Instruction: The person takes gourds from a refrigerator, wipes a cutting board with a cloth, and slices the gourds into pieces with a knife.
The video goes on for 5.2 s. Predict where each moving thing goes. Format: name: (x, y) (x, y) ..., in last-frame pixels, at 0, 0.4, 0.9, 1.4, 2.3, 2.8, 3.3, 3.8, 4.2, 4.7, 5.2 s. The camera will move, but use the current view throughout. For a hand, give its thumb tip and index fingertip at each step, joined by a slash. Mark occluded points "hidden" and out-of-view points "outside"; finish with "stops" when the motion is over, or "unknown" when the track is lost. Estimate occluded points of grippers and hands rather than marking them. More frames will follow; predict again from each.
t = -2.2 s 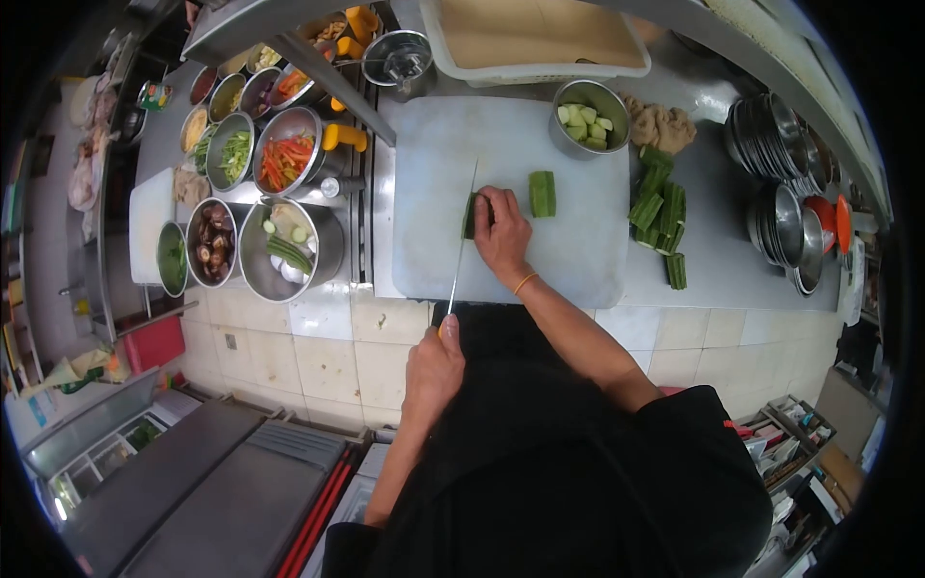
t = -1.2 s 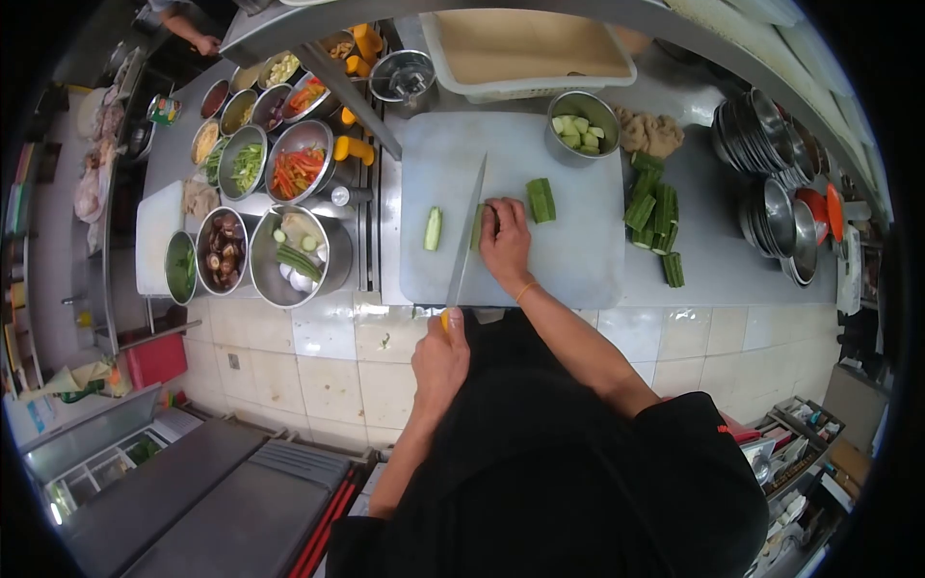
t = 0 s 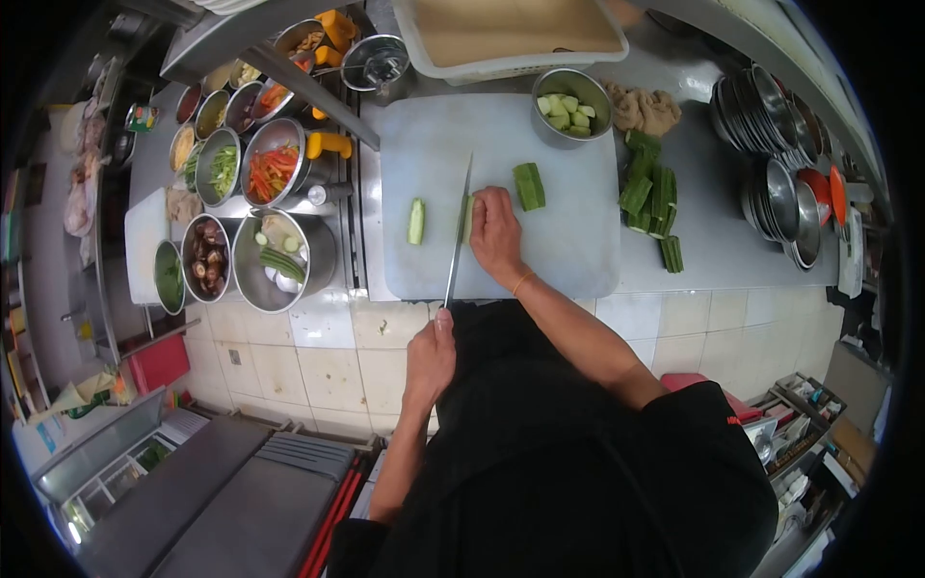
knife with yellow handle: (457, 249) (434, 244) (453, 256) (450, 254) (439, 257) (438, 256) (443, 260) (443, 243) (434, 265) (455, 260) (459, 252)
green gourd section: (471, 218) (485, 223) (461, 221) (460, 220) (470, 224) (453, 211) (450, 212) (448, 211) (461, 211) stops
left hand: (442, 311)/(451, 340) (426, 300)/(436, 327) (442, 327)/(439, 343) (438, 314)/(441, 338) (425, 321)/(426, 348) (427, 323)/(424, 342) (437, 336)/(432, 352) (435, 308)/(434, 328) (430, 319)/(432, 341) (452, 336)/(445, 354) (460, 322)/(453, 340)
right hand: (480, 202)/(479, 198) (495, 208)/(494, 198) (470, 206)/(472, 196) (468, 204)/(469, 196) (472, 213)/(480, 197) (459, 200)/(461, 186) (458, 199)/(460, 186) (459, 199)/(456, 185) (470, 199)/(468, 187) stops

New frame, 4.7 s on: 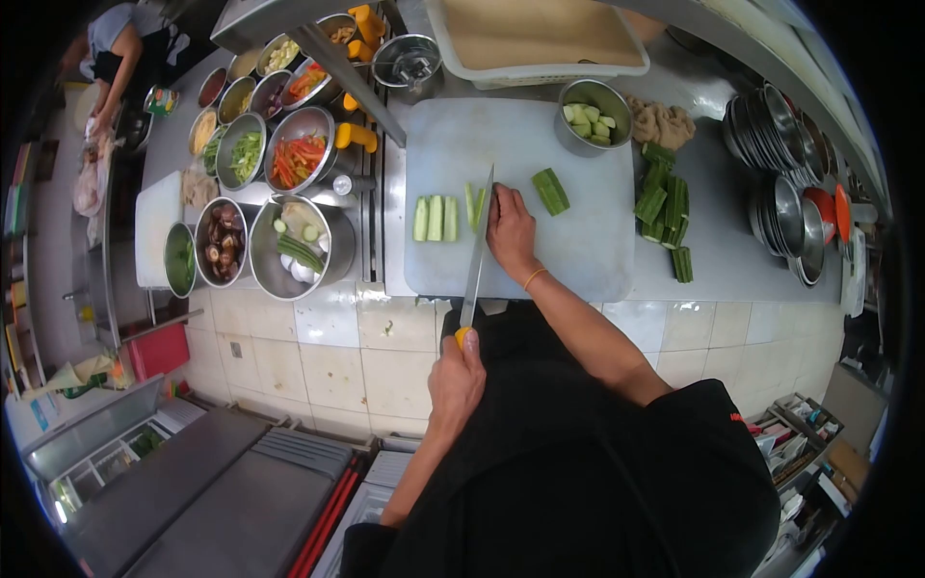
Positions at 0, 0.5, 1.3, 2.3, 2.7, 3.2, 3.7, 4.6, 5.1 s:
knife with yellow handle: (477, 257) (480, 250) (450, 247) (482, 249) (468, 258) (435, 261) (414, 267) (421, 282) (424, 289)
green gourd section: (481, 208) (489, 205) (493, 216) (493, 211) (508, 216) (492, 232) (469, 255) (469, 255) (501, 239)
bunch of gourd strips: (435, 218) (435, 218) (435, 218) (435, 218) (435, 218) (435, 218) (435, 218) (290, 261) (296, 257)
left hand: (471, 331)/(462, 351) (479, 318)/(469, 338) (441, 306)/(443, 329) (468, 314)/(463, 336) (454, 299)/(466, 333) (431, 324)/(423, 339) (414, 334)/(415, 347) (390, 360)/(402, 376) (407, 347)/(417, 371)
right hand: (492, 199)/(494, 187) (491, 200)/(492, 187) (505, 203)/(500, 190) (498, 202)/(499, 188) (514, 204)/(512, 191) (495, 210)/(480, 198) (459, 183)/(426, 159) (308, 258)/(278, 258) (509, 220)/(486, 216)

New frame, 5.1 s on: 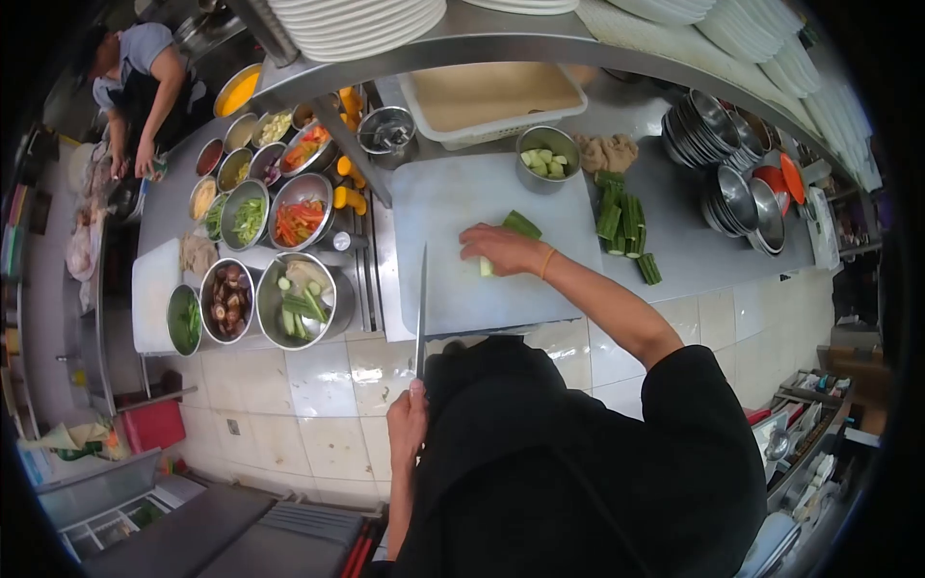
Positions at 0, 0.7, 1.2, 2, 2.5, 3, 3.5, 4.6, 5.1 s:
knife with yellow handle: (422, 329) (437, 315) (451, 305) (434, 307) (429, 306) (441, 299) (470, 279) (479, 279) (484, 252)
green gourd section: (486, 263) (484, 247) (500, 246) (473, 228) hidden hidden hidden hidden hidden
green gourd section: (522, 227) (522, 227) (522, 227) (522, 227) (522, 227) (494, 233) (486, 245) stops
left hand: (413, 382)/(425, 407) (417, 369)/(409, 396) (434, 363)/(428, 387) (427, 364)/(435, 391) (424, 365)/(440, 395) (434, 357)/(446, 385) (466, 331)/(467, 357) (479, 328)/(471, 357) (483, 293)/(473, 319)
right hand: (489, 258)/(469, 257) (483, 263)/(477, 254) (487, 267)/(484, 251) (446, 249)/(452, 227) (533, 141)/(544, 128) (490, 233)/(492, 215) (491, 232)/(494, 226) stops

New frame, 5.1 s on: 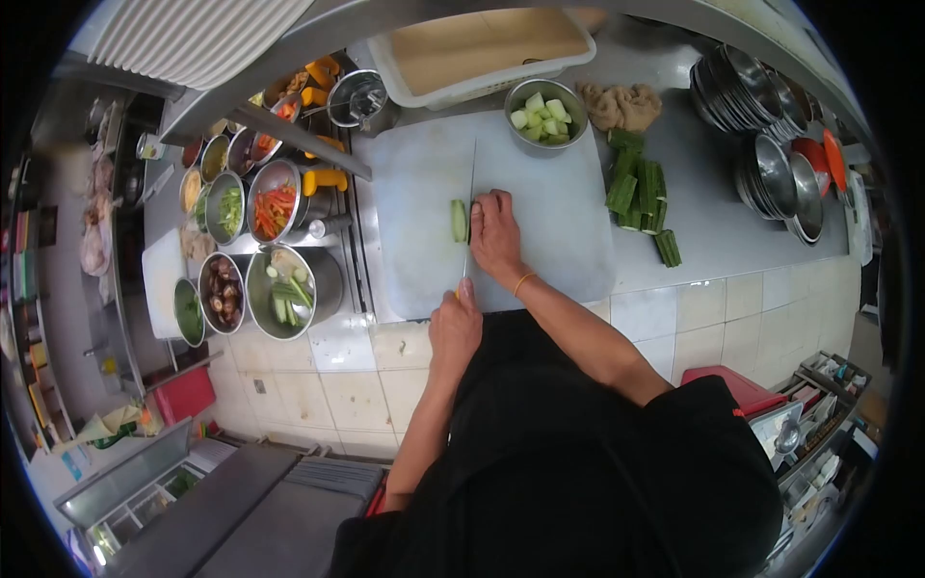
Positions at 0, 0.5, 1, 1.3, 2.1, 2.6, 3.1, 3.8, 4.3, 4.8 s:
knife with yellow handle: (470, 231) (440, 255) (466, 264) (465, 258) (447, 241) (481, 263) (486, 265) (475, 246) (441, 255) (466, 272)
green gourd section: (476, 221) (482, 224) (473, 225) (473, 226) (484, 229) (487, 227) (488, 229) (488, 230) (500, 232) (478, 232)
left hand: (466, 281)/(461, 304) (438, 309)/(439, 332) (459, 330)/(451, 349) (459, 319)/(451, 339) (437, 294)/(446, 328) (470, 329)/(461, 344) (478, 335)/(468, 351) (459, 306)/(459, 336) (433, 311)/(436, 331) (452, 340)/(444, 355)
right hand: (476, 208)/(478, 202) (492, 212)/(491, 201) (483, 214)/(484, 204) (481, 214)/(482, 204) (497, 218)/(496, 204) (498, 217)/(499, 207) (500, 221)/(501, 207) (497, 215)/(496, 208) (507, 225)/(506, 210) (487, 226)/(490, 211)

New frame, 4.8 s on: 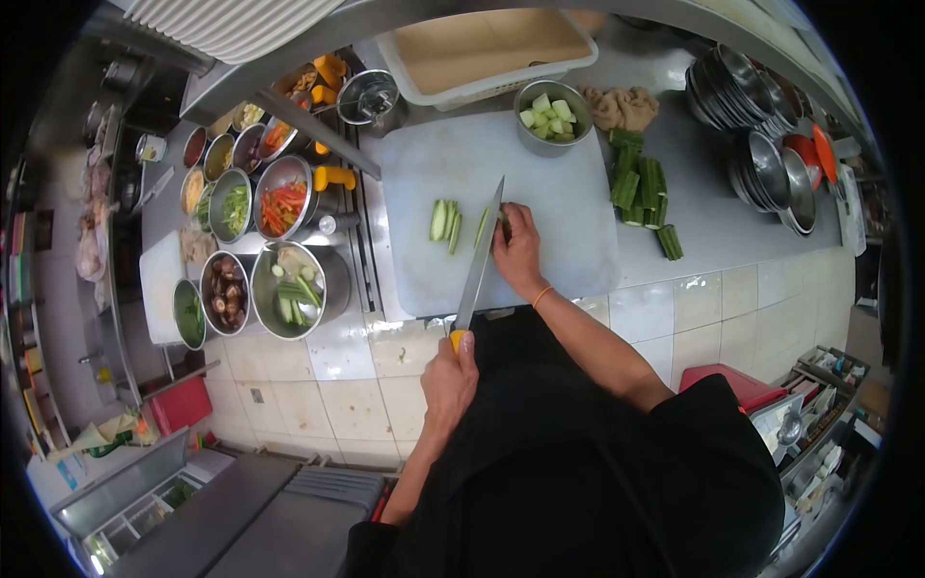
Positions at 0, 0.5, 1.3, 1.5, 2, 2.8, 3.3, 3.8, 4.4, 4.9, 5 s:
knife with yellow handle: (478, 266) (477, 263) (464, 260) (485, 266) (485, 271) (481, 262) (466, 247) (491, 276) (485, 269) (481, 272) (479, 274)
green gourd section: (488, 228) (490, 227) (499, 232) (496, 235) (498, 232) (500, 236) (504, 237) stops
left hand: (467, 334)/(457, 351) (468, 324)/(459, 344) (453, 319)/(449, 338) (471, 333)/(459, 351) (469, 339)/(455, 355) (463, 313)/(457, 334) (452, 298)/(450, 327) (477, 344)/(464, 361) (469, 322)/(460, 346) (457, 303)/(461, 342) (453, 308)/(458, 346)
right hand: (498, 222)/(501, 206) (497, 221)/(499, 207) (506, 228)/(507, 212) (507, 229)/(510, 212) (508, 230)/(511, 212) (507, 227)/(508, 214) (514, 232)/(514, 217) (514, 239)/(516, 217) (511, 231)/(514, 216) (512, 234)/(513, 219) (518, 237)/(516, 221)

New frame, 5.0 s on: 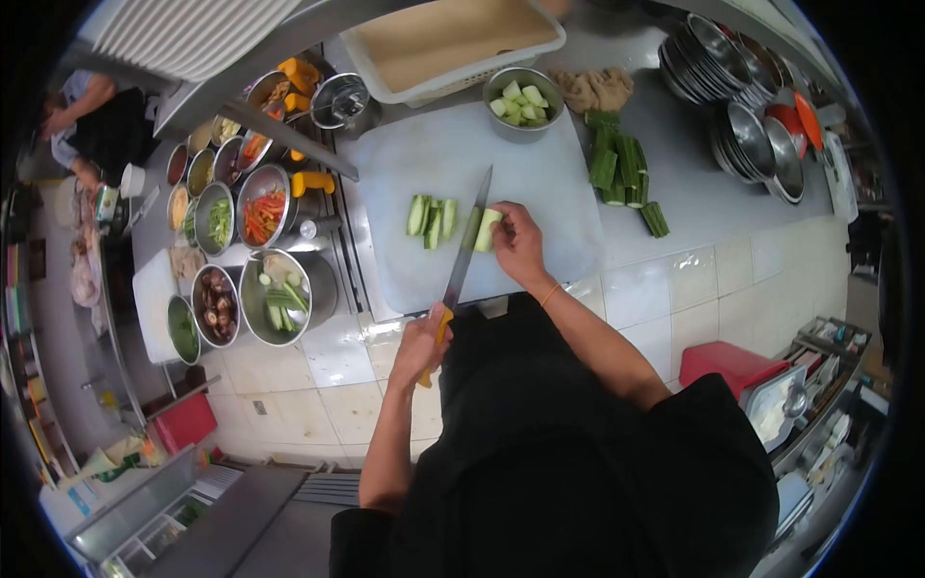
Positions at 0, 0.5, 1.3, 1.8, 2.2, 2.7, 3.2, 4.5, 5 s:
knife with yellow handle: (461, 266) (465, 262) (448, 258) (431, 276) (384, 299) (378, 305) (390, 340) (420, 276) (421, 277)
green gourd section: (487, 230) (494, 236) (495, 236) (485, 245) (485, 245) (485, 245) (485, 245) (475, 219) (471, 217)
bunch of gourd strips: (431, 220) (431, 220) (431, 220) (431, 220) (428, 229) (449, 225) (274, 312) stops
left hand: (437, 301)/(446, 340) (448, 323)/(442, 342) (440, 320)/(440, 341) (431, 328)/(419, 345) (395, 359)/(406, 376) (396, 369)/(413, 387) (395, 362)/(408, 380) (419, 326)/(421, 347) (416, 329)/(420, 352)
right hand: (498, 226)/(494, 210) (500, 228)/(500, 214) (504, 229)/(504, 212) (457, 213)/(429, 212) (453, 219)/(406, 214) (455, 221)/(443, 221) (283, 292)/(254, 292) (492, 225)/(484, 206) (491, 219)/(479, 201)

